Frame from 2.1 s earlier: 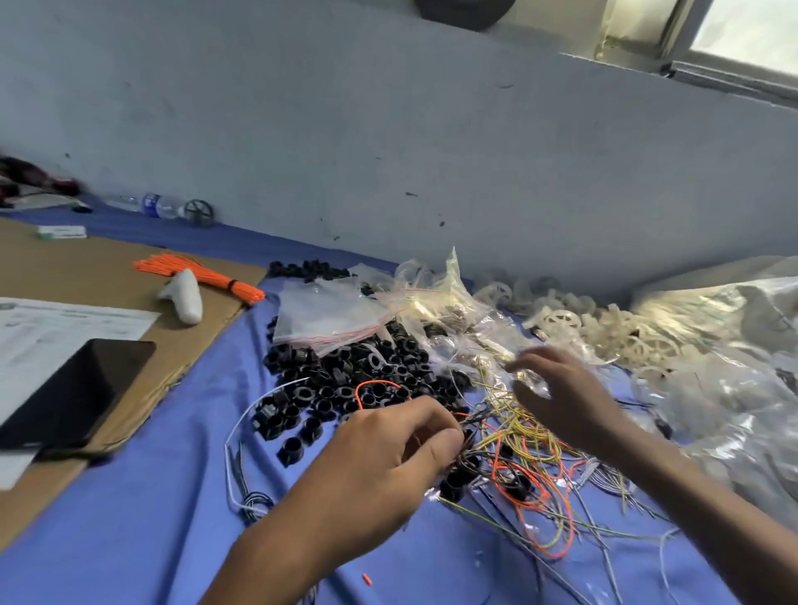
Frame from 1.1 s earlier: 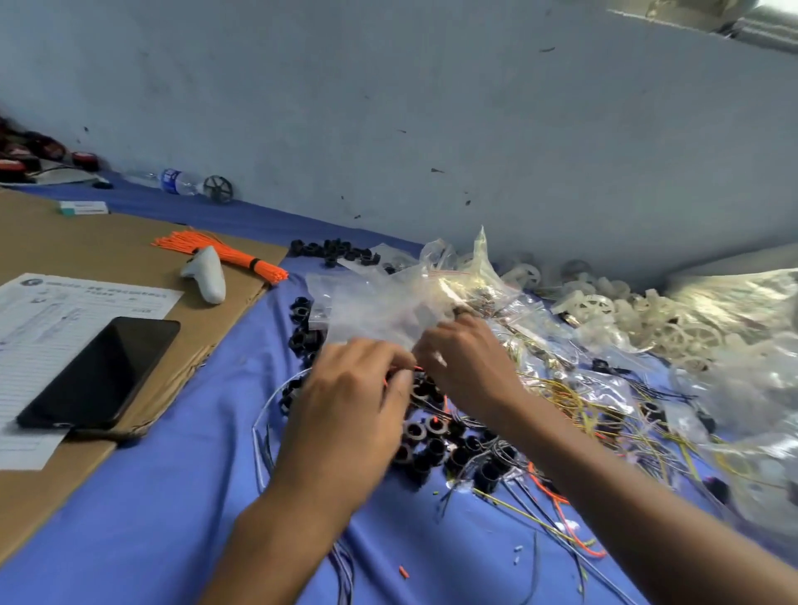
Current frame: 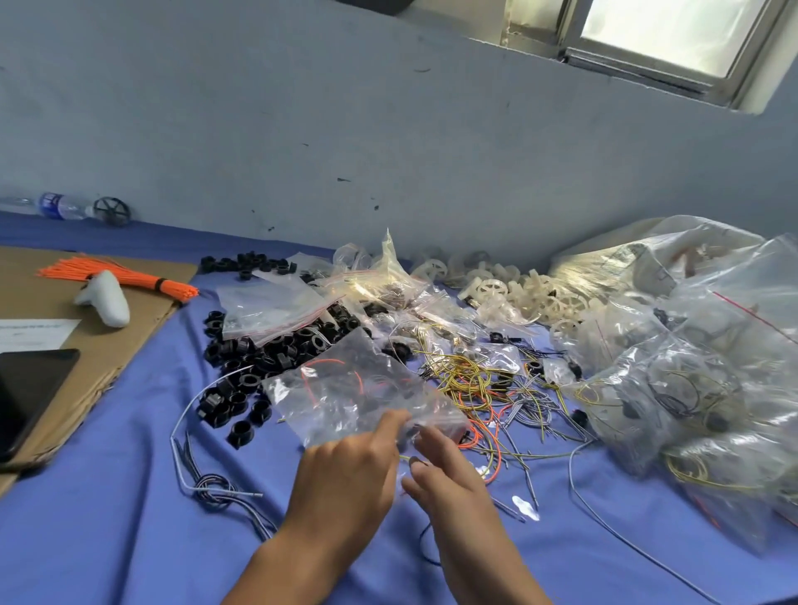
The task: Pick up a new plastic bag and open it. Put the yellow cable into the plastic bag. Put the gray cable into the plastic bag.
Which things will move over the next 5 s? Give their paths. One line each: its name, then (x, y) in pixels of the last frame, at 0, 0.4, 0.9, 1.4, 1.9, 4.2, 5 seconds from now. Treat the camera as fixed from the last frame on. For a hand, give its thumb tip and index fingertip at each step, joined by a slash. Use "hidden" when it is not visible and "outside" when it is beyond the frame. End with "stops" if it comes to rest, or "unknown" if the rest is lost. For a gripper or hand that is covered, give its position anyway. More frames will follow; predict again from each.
clear zip bag with red seal: (355, 393) (404, 433) (324, 401) (344, 405) (343, 400) (352, 404) (227, 315)
coiled yellow cable: (471, 374) (471, 374) (471, 374) (467, 373) (463, 360) hidden (264, 380)
left hand: (388, 483)/(403, 440) (456, 489)/(496, 460) (379, 415)/(393, 400) (337, 384)/(353, 361) (356, 395)/(366, 369) (333, 362)/(345, 343) (150, 304)/(192, 301)

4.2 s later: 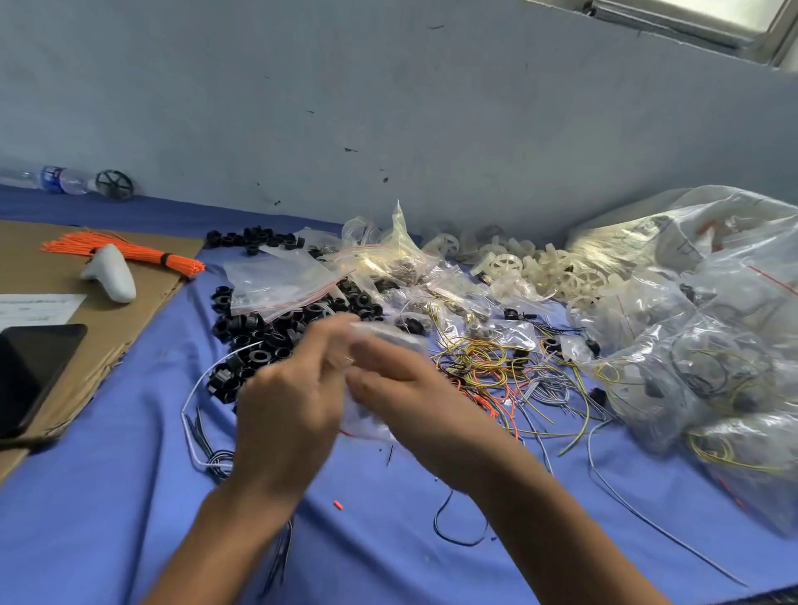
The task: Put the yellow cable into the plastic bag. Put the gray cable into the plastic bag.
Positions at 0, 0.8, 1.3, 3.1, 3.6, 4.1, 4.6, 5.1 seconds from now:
clear zip bag with red seal: (364, 380) (246, 301) (292, 313) (375, 360) (378, 363) (400, 381) (404, 381) (397, 383)
coiled yellow cable: hidden (276, 358) (305, 367) (346, 364) (347, 367) (399, 365) stops
coiled gray cable: (544, 384) (544, 384) (544, 384) (544, 384) (544, 384) (558, 386) (561, 392) (602, 376)
black cable: hidden (435, 413) (413, 405) hidden hidden (418, 401) stops
left hand: (347, 336)/(359, 317) (151, 274)/(196, 272) (217, 286)/(248, 281) (407, 372)/(422, 324) (412, 380)/(421, 334) (386, 355)/(390, 328) (383, 350)/(383, 328) (373, 351)/(377, 338)
right hand: (351, 371)/(318, 358) (436, 427)/(423, 409) (405, 384)/(407, 382) (397, 372)/(387, 386) (376, 379)/(366, 370) (552, 390)/(549, 379) (557, 413)/(559, 408) (591, 386)/(592, 384)

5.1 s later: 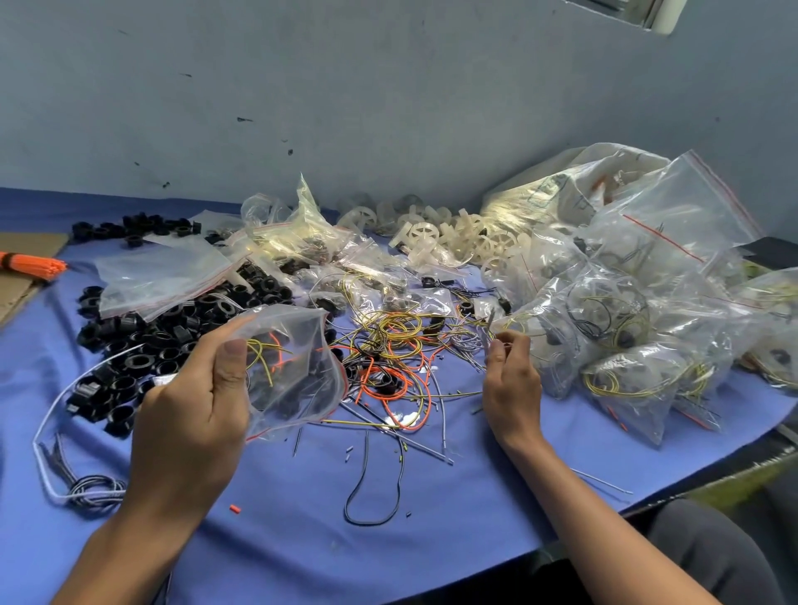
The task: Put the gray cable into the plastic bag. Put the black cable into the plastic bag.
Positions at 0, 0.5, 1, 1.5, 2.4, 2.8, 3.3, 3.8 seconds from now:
clear zip bag with red seal: (277, 371) (283, 371) (275, 376) (251, 372) (262, 374) (256, 381) (239, 409) (268, 380)
coiled yellow cable: (262, 355) (262, 358) (189, 371) (188, 377) (194, 375) (201, 373) (197, 391) (213, 378)
coiled gray cable: (505, 332) (502, 332) (429, 316) (215, 384) (242, 385) (221, 378) (221, 393) (227, 382)
black cable: (297, 384) (299, 389) (297, 391) (204, 399) (221, 401) (206, 396) hidden hidden
black plastic ring: hidden hidden hidden hidden hidden hidden (119, 352) (135, 246)
left hand: (237, 340)/(253, 324) (236, 340)/(265, 324) (247, 345)/(275, 323) (309, 390)/(321, 359) (330, 398)/(342, 368) (299, 377)/(310, 357) (295, 424)/(294, 446) (305, 387)/(309, 384)
right hand: (495, 343)/(496, 340) (520, 345)/(512, 335) (447, 343)/(429, 334) (307, 406)/(291, 420) (332, 403)/(297, 428) (296, 417)/(289, 407) (147, 342)/(155, 353) (151, 248)/(135, 255)

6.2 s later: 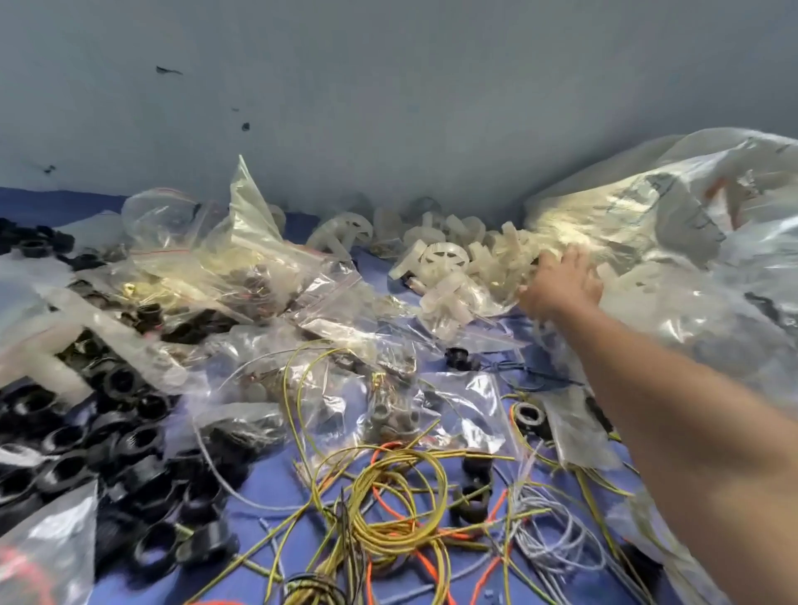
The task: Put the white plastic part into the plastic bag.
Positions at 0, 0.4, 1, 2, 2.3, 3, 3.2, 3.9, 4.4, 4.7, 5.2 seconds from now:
small bag of hardware: hidden hidden hidden hidden hidden hidden hidden outside outside (446, 499) hidden
right hand: (530, 289)/(551, 251) (528, 280)/(555, 273) unknown

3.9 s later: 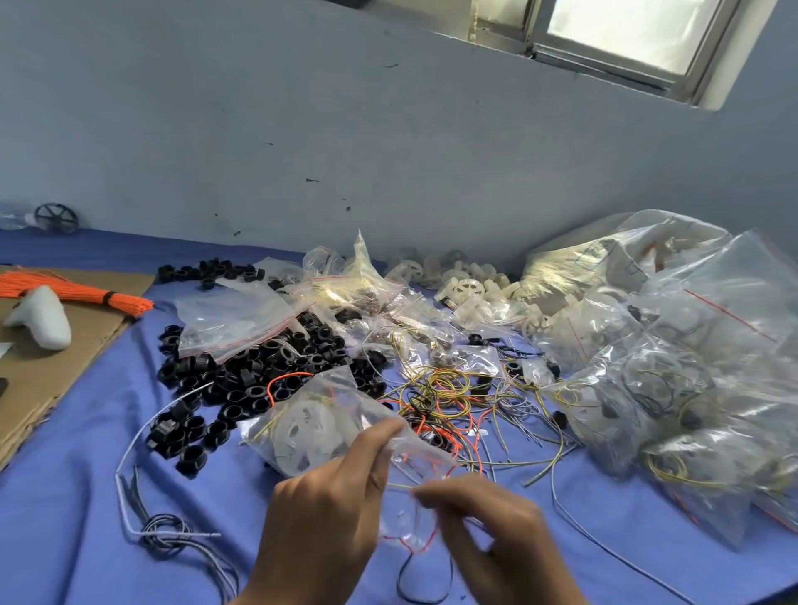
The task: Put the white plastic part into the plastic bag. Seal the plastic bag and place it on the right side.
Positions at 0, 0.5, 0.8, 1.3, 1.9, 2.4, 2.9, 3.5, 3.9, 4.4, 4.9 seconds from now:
clear zip bag with red seal: (349, 443) (353, 445) (346, 439) (344, 446) (345, 460) (328, 456) (333, 450) (351, 440) (356, 370) (409, 445) (403, 453)
coiled yellow cable: (289, 422) (297, 411) (289, 412) (286, 417) hidden hidden hidden hidden (324, 447) (358, 515) (349, 533)
black cable: hidden hidden hidden hidden hidden hidden hidden hidden (324, 470) (350, 536) (345, 551)
white plastic wheel: (309, 437) (310, 433) (305, 429) (302, 434) (296, 452) (292, 456) (291, 443) (297, 439) (362, 445) (401, 519) (396, 537)
small bag of hardware: (474, 364) (474, 364) (469, 359) (486, 314) outside (373, 501) (365, 489) (352, 468) (339, 447) (410, 505) (400, 530)
left hand: (389, 454)/(405, 426) (389, 447)/(405, 431) (383, 433)/(403, 423) (387, 456)/(406, 434) (390, 453)/(401, 429) (407, 468)/(420, 438) (395, 509)/(416, 440) (361, 487)/(368, 473) (281, 287)/(282, 263) (352, 359)/(354, 353) (353, 354)/(351, 358)
right hand: (437, 500)/(416, 492) (500, 355)/(490, 348) (487, 366)/(486, 369) (513, 300)/(503, 293) (612, 452)/(559, 443) (387, 523)/(373, 555) (426, 526)/(411, 530) (437, 404)/(424, 422) (462, 262)/(438, 241) (517, 354)/(481, 335) (478, 305)/(464, 290)

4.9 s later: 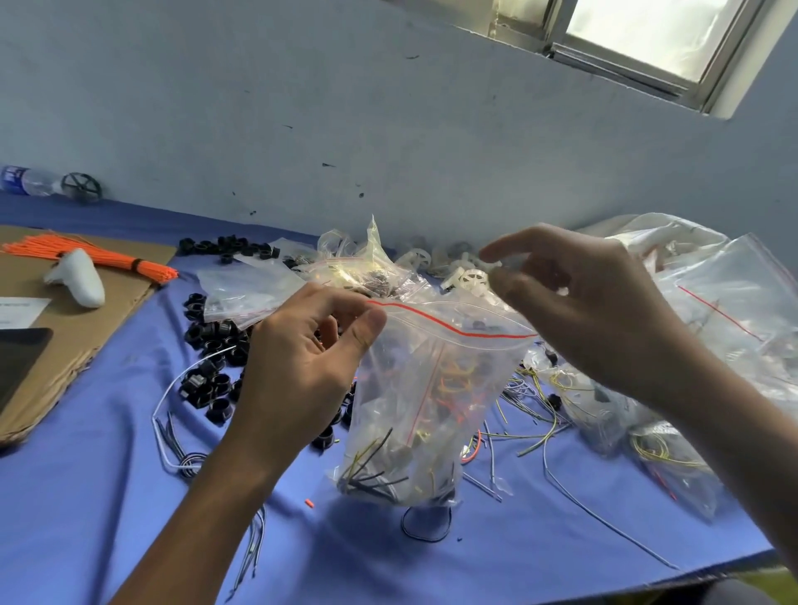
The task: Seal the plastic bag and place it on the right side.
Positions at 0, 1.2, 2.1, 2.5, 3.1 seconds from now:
clear zip bag with red seal: (421, 397) (413, 407) (422, 405) (410, 412) (414, 423)
coiled yellow cable: (374, 458) (375, 461) (380, 459) (375, 468) (376, 478)
black cable: (370, 472) (370, 470) (372, 469) (367, 482) (366, 490)
white plastic wheel: (414, 462) (410, 467) (414, 463) (407, 469) (411, 477)
small bag of hardware: (434, 422) (429, 430) (430, 424) (422, 429) (418, 440)
left hand: (383, 311)/(379, 316) (377, 323)/(370, 334) (348, 319)/(347, 324) (384, 332)/(374, 306) (412, 349)/(405, 346)
right hand: (494, 273)/(482, 260) (428, 332)/(425, 326) (519, 332)/(523, 335) (481, 335)/(483, 335) (478, 345)/(487, 346)

